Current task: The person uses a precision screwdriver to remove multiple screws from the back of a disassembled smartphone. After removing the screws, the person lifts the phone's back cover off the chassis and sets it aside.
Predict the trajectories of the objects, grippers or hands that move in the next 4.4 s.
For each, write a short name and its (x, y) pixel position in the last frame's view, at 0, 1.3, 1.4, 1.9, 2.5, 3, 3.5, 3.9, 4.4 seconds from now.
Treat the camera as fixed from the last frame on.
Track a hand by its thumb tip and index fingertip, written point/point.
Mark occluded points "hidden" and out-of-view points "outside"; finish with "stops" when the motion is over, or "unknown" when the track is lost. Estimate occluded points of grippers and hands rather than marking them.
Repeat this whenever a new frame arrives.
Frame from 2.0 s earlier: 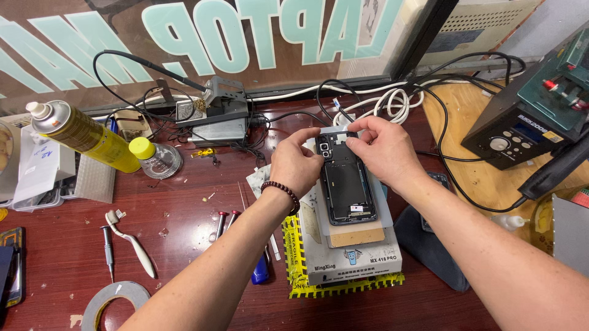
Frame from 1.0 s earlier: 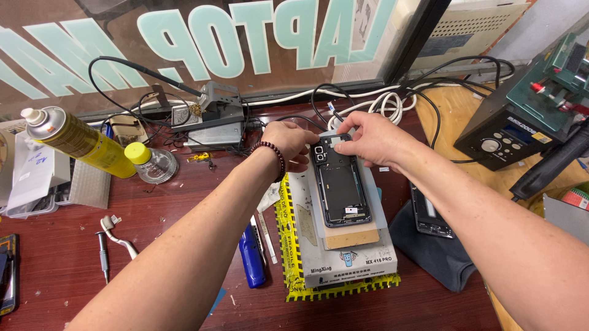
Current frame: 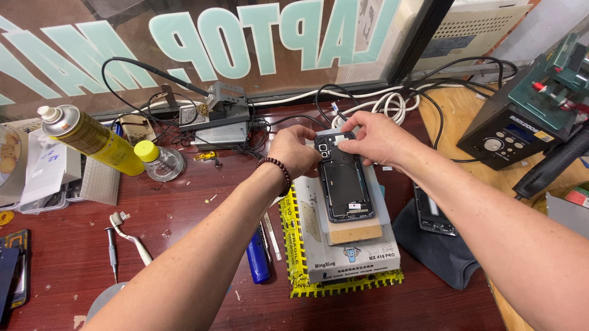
dark precision screwdriver with red cap: (220, 227) (220, 227) (220, 227) (220, 227) (220, 227) (224, 217) (227, 209) (244, 185) hidden
left hand: (320, 159)/(315, 139) (317, 152)/(309, 134) (321, 151)/(310, 131) (335, 198)/(309, 147) (326, 198)/(290, 147) (279, 175)/(276, 177) (236, 205)/(231, 201) (259, 183)/(258, 172) (244, 217)/(241, 211)
right hand: (341, 148)/(344, 137) (347, 131)/(345, 130) (349, 132)/(345, 131) (351, 191)/(363, 188) (348, 190)/(359, 187) (336, 170)/(340, 168) (321, 173)/(324, 171) (272, 183)/(276, 179) (293, 178)/(296, 179)

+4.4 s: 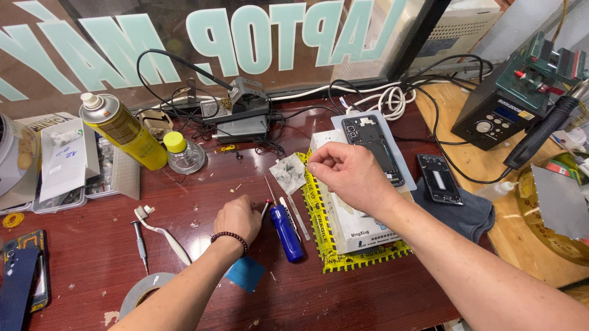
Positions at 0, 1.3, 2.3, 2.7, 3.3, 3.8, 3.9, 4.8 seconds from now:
silver precision screwdriver with red cap: (263, 211) (390, 107) (362, 112) (359, 112) (361, 111) (344, 115) (341, 114) (348, 114)
left hand: (250, 216)/(246, 211) (308, 156)/(304, 150) (323, 140)/(321, 130) stops
right hand: (311, 167)/(312, 168) (382, 106)/(386, 89) (350, 120)/(350, 90) (349, 120)/(348, 90) (346, 120)/(348, 90) (336, 115)/(331, 106) (327, 120)/(329, 105) (336, 119)/(333, 110)

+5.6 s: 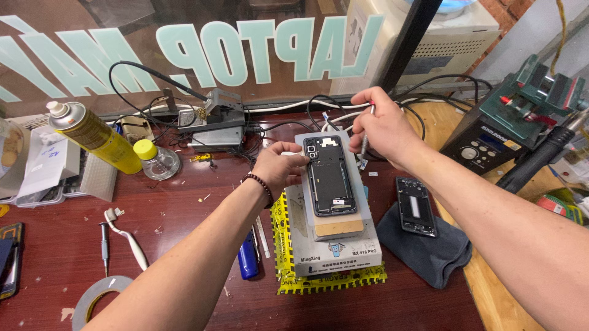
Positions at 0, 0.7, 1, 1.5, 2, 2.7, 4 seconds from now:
silver precision screwdriver with red cap: (366, 136) (366, 169) (368, 173) (362, 162) (361, 182) (352, 175) (395, 177)
left hand: (307, 160)/(300, 150) (303, 159)/(297, 158) (303, 143)/(294, 145) (303, 144)/(302, 145) (312, 207)/(296, 180) (309, 195)/(288, 172) (303, 188)/(308, 185)
right hand: (358, 121)/(352, 103) (337, 145)/(338, 144) (333, 143)/(338, 146) (330, 145)/(334, 146) (339, 203)/(345, 181) (335, 191)/(340, 169) (384, 147)/(369, 164)

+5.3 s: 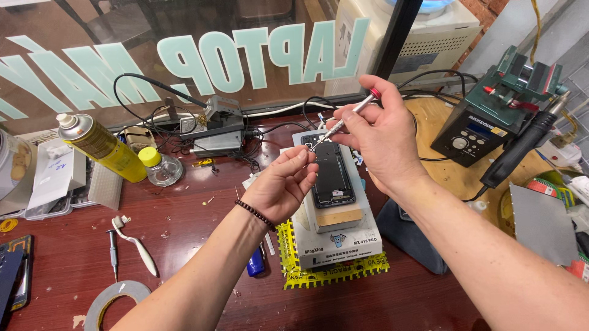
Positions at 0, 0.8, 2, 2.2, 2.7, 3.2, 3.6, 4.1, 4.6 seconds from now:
silver precision screwdriver with red cap: (345, 120) (342, 116) (330, 121) (331, 119) (333, 119) (336, 117) (336, 113) (340, 121) (334, 110)
left hand: (300, 153)/(303, 149) (317, 149)/(323, 125) (288, 194)/(292, 188) (291, 186)/(293, 181) (295, 182)/(297, 182) (290, 156)/(285, 150) (286, 138)/(289, 133) (296, 145)/(297, 139) (295, 140)/(295, 134)
right hand: (348, 112)/(360, 81) (340, 114)/(337, 85) (329, 128)/(332, 111) (337, 127)/(331, 111) (333, 127)/(333, 110) (345, 121)/(338, 102) (338, 105)/(340, 78) (339, 117)/(339, 90) (330, 109)/(327, 91)

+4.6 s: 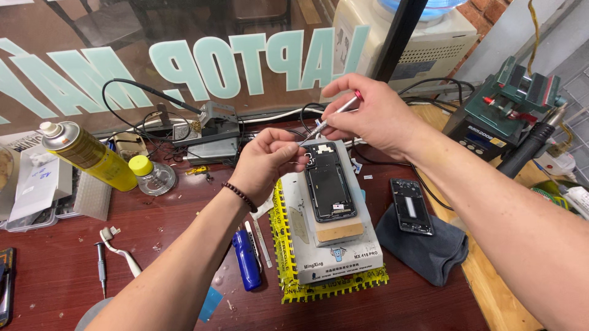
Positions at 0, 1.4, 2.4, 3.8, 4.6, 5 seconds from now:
silver precision screwdriver with red cap: (332, 118) (313, 121) (310, 127) (312, 122) (343, 116) (345, 120)
left hand: (292, 146)/(292, 140) (286, 162)/(305, 130) (293, 210)/(297, 205) (307, 212)/(308, 211) (287, 148)/(289, 143) (298, 139)/(299, 133)
right hand: (329, 117)/(325, 98) (313, 121)/(303, 111) (306, 125)/(309, 110) (311, 123)/(307, 109) (344, 110)/(345, 92) (346, 111)/(348, 92)

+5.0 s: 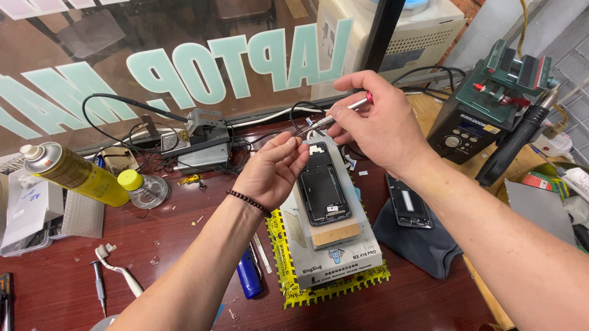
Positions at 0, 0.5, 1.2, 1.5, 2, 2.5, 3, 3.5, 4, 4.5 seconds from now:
silver precision screwdriver with red cap: (335, 118) (334, 117) (324, 114) (318, 116) (316, 128) (316, 127) (316, 126) (316, 124) (323, 113) (322, 114)
left hand: (289, 140)/(290, 133) (287, 139)/(288, 132) (302, 144)/(307, 123) (292, 152)/(310, 122) (289, 153)/(302, 120) (287, 192)/(290, 188) (297, 208)/(300, 205) (296, 200)/(297, 200) (278, 139)/(283, 132) (279, 137)/(283, 127)
right hand: (335, 109)/(335, 88) (334, 110)/(334, 90) (325, 114)/(316, 97) (320, 117)/(312, 105) (309, 123)/(315, 106) (312, 119)/(315, 106) (313, 122)/(312, 107) (311, 123)/(310, 106) (321, 106)/(322, 90) (320, 107)/(321, 91)

